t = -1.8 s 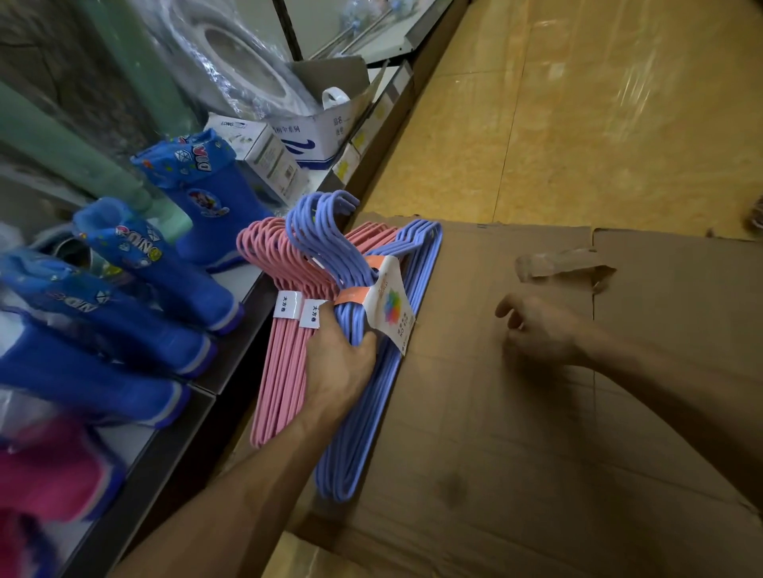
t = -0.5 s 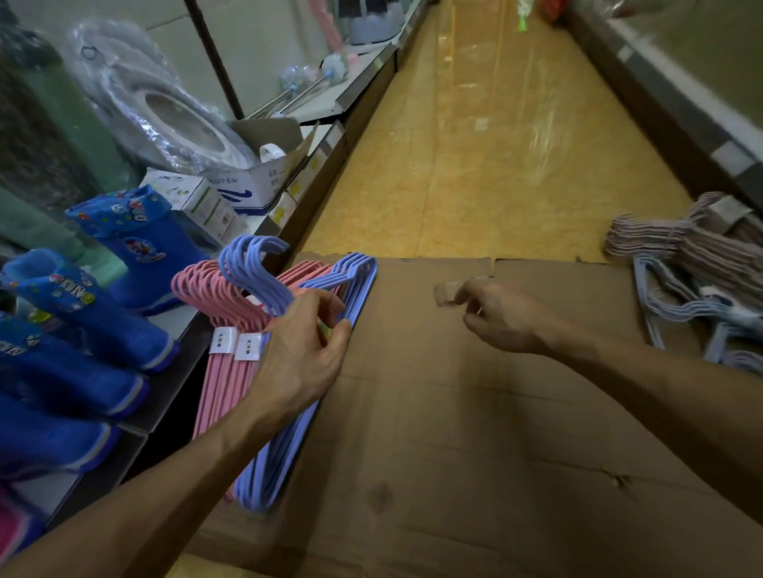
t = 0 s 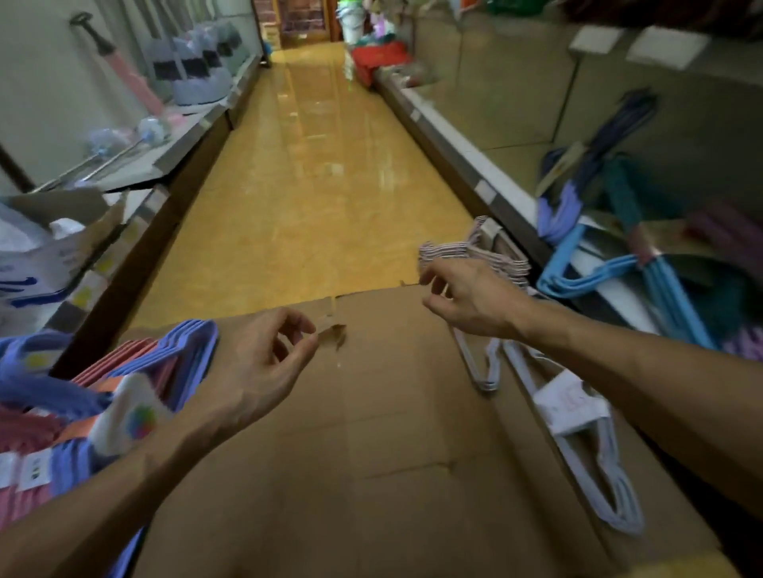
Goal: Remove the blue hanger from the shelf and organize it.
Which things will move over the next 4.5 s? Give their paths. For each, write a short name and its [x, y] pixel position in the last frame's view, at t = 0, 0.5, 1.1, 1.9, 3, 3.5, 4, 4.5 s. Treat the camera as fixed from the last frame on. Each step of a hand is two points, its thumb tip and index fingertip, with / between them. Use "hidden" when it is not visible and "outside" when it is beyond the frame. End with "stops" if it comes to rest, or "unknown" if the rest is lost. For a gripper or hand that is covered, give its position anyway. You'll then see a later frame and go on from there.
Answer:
bundle of blue hangers without a label: hidden outside outside outside outside [596, 320] [480, 329] [453, 325]
left hand: [317, 334]/[317, 331] [511, 357]/[504, 352] [761, 412]/outside outside [711, 346]/[729, 319] [535, 369]/[546, 326] [477, 371]/[464, 347] [461, 357]/[443, 345]
right hand: [420, 293]/[420, 281] [707, 274]/[707, 263] outside outside outside [644, 364]/[670, 365] [570, 307]/[557, 311] [502, 283]/[484, 240]

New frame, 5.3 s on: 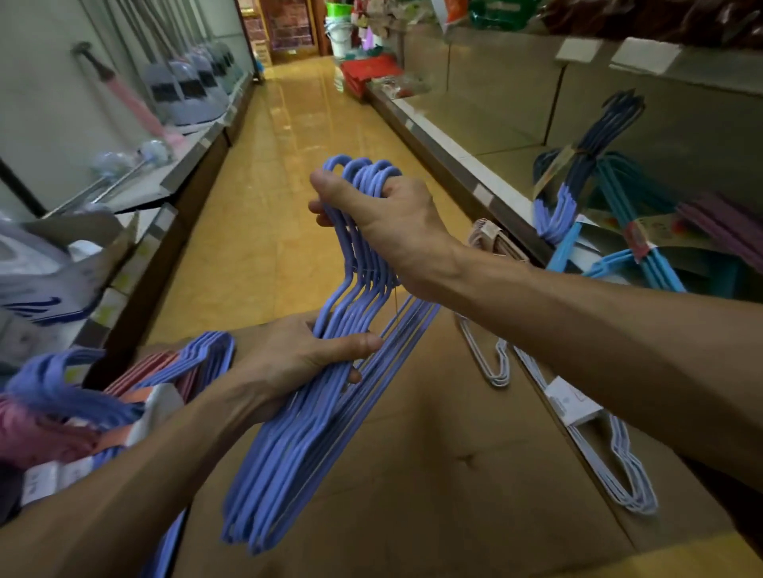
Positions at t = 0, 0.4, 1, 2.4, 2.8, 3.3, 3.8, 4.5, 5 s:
bundle of blue hangers without a label: [346, 334] [276, 372] [212, 429] [202, 474] stops
bundle of blue hangers with a paper label: [578, 167] [578, 167] [578, 167] [578, 167] [578, 167] [578, 167] [578, 167] [577, 167] [549, 165]
left hand: [385, 341]/[365, 341] [282, 360]/[283, 360] [173, 511]/[184, 460] [241, 413]/[246, 400] [355, 332]/[361, 323] [463, 264]/[467, 249] [496, 217]/[501, 207] [482, 204]/[488, 199] [504, 198]/[515, 199]
right hand: [324, 184]/[326, 205] [221, 242]/[224, 247] [103, 360]/[123, 366] [255, 274]/[266, 295] [475, 207]/[470, 223] [585, 214]/[583, 225] [557, 203]/[576, 198] [566, 192]/[567, 189] [559, 205]/[562, 197]

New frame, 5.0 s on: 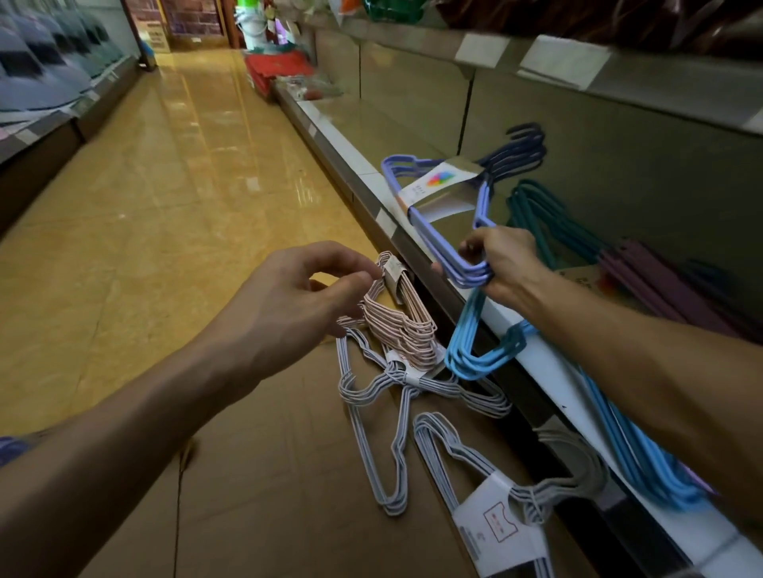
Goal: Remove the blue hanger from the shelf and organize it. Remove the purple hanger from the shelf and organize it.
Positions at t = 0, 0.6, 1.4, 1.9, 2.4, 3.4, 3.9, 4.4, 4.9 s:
bundle of blue hangers with a paper label: [451, 197] [239, 270] outside outside outside outside outside outside outside
left hand: [368, 268]/[385, 270] [124, 331]/[151, 322] outside outside outside outside outside outside outside
right hand: [462, 254]/[465, 243] [365, 350]/[348, 331] outside outside/[162, 549] outside outside outside outside [169, 573]/[210, 567]

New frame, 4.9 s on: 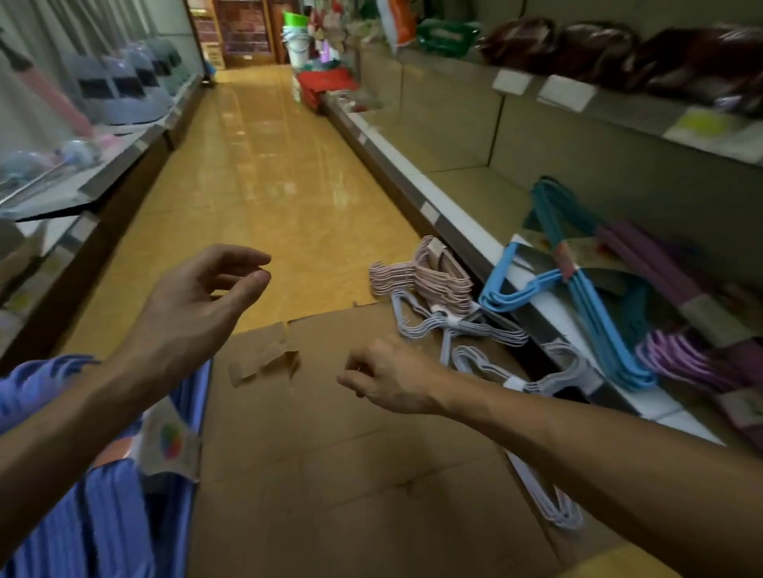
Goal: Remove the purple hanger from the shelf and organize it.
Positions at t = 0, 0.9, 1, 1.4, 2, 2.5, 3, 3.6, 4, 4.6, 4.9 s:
bundle of purple hangers with a paper label: [709, 312] [709, 312] [709, 312] [720, 317] [715, 293] [625, 260] [492, 266] [401, 275] [354, 292] [292, 332] [288, 341]
left hand: [266, 273]/[272, 258] [495, 318]/[506, 309] [521, 330]/[530, 322] [591, 356]/[599, 348] [578, 350]/[590, 348] [557, 277]/[537, 288] [392, 197]/[409, 225] [278, 169]/[320, 201] [210, 179]/[263, 218] [190, 281]/[253, 305] [212, 299]/[236, 310]
right hand: [335, 370]/[349, 380] [680, 310]/[704, 292] [709, 331]/[751, 303] [727, 369]/outside [738, 341]/outside [654, 320]/[690, 263] [532, 337]/[563, 252] [469, 287]/[473, 271] [454, 215]/[409, 245] [319, 216]/[316, 231] [265, 211]/[274, 222]

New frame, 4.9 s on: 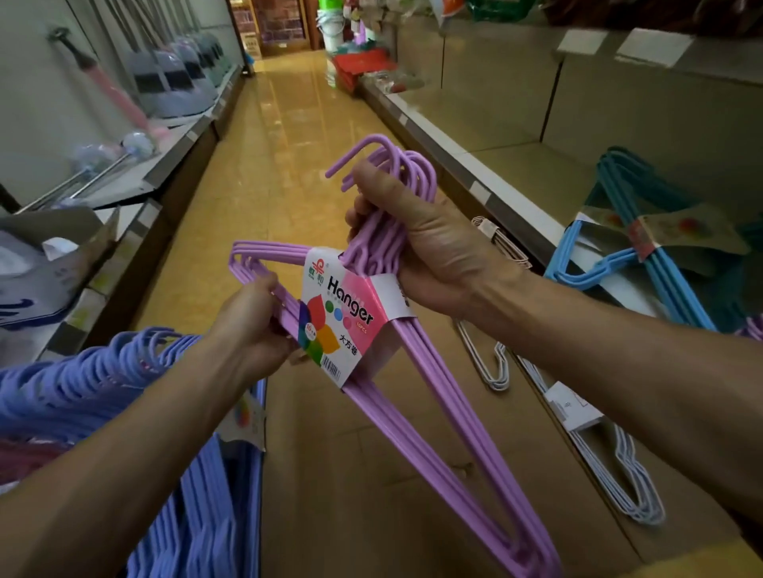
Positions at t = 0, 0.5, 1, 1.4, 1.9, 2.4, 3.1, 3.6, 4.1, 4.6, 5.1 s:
bundle of purple hangers with a paper label: [352, 319] [321, 370] [271, 413] [257, 431] stops
bundle of purple hangers with a paper label: [753, 327] [753, 327] [753, 327] [753, 327] [753, 327] [753, 327] [753, 327] [753, 327] outside outside outside
left hand: [283, 276]/[303, 288] [184, 280]/[200, 271] [93, 311]/[120, 299] [109, 315]/[135, 308] [152, 314]/[174, 309] [242, 294]/[253, 285] [432, 255]/[446, 253] [578, 274]/[598, 267] [652, 306]/[669, 304] [717, 333]/[743, 339] [698, 323]/[721, 327]
right hand: [353, 180]/[362, 191] [247, 288]/[267, 293] [199, 359]/[223, 363] [192, 380]/[224, 390] [201, 396]/[214, 390] [296, 367]/[303, 347] [574, 353]/[571, 341] outside outside outside outside

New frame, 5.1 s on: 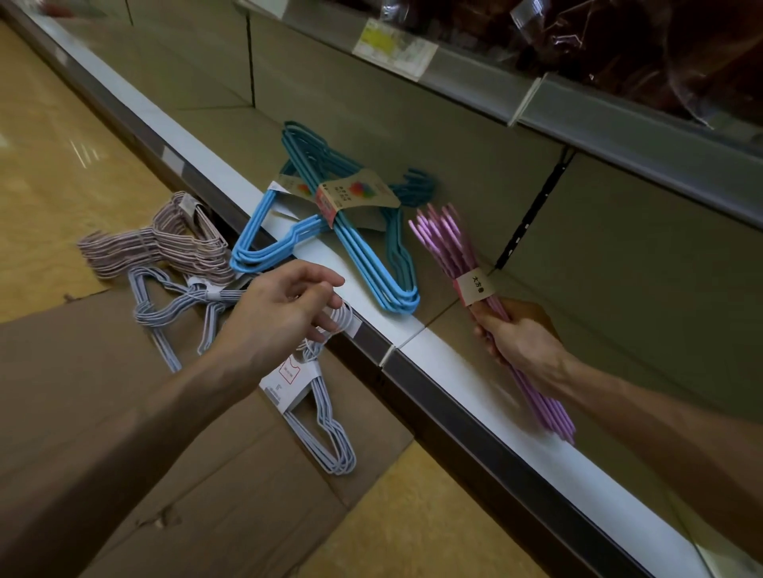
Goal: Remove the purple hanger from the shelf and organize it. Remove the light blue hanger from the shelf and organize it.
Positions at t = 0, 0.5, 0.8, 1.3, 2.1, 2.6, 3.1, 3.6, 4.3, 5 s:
bundle of purple hangers with a paper label: [479, 292] [382, 272] [246, 269] outside outside outside outside outside stops
left hand: [323, 286]/[340, 285] [347, 246]/[270, 128] [235, 183]/[117, 47] outside outside outside outside outside outside [212, 275]/[228, 260]
right hand: [472, 304]/[471, 326] [383, 290]/[376, 307] [247, 291]/[249, 318] outside outside outside outside outside [185, 362]/[189, 361] [397, 250]/[417, 247]

